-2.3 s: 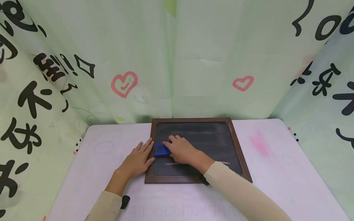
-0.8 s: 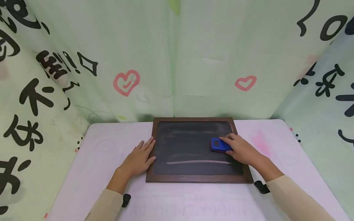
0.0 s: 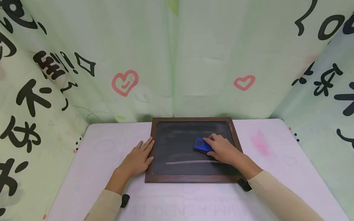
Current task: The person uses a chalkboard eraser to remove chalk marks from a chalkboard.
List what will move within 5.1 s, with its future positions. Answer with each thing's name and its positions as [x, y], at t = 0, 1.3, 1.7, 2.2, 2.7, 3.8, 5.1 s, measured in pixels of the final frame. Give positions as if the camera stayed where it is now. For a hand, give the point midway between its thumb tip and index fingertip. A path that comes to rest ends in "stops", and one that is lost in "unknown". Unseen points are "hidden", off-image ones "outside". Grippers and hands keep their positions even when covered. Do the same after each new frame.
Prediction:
blue chalkboard eraser: [204, 146] [162, 153] [164, 155] [185, 150] [207, 145] [221, 152] [199, 161]
right hand: [209, 145] [169, 151] [172, 153] [192, 148] [213, 143] [226, 151] [204, 160]

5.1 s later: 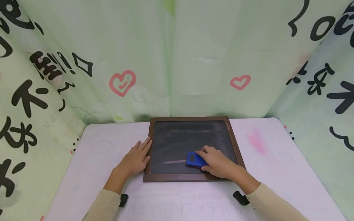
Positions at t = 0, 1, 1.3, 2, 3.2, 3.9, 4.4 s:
blue chalkboard eraser: [196, 160] [160, 163] [159, 165] [175, 164] [220, 155] [207, 158] [184, 157]
right hand: [202, 159] [168, 161] [166, 163] [182, 161] [225, 154] [212, 157] [190, 156]

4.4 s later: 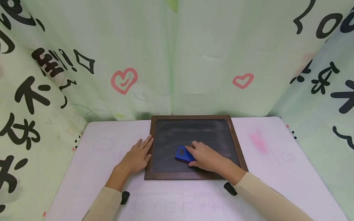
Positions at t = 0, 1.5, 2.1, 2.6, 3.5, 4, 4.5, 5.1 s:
blue chalkboard eraser: [185, 155] [176, 165] [209, 156] [222, 155] [228, 139] [249, 129] [263, 133] [260, 141]
right hand: [191, 155] [183, 163] [215, 154] [228, 152] [234, 140] [253, 129] [267, 133] [265, 141]

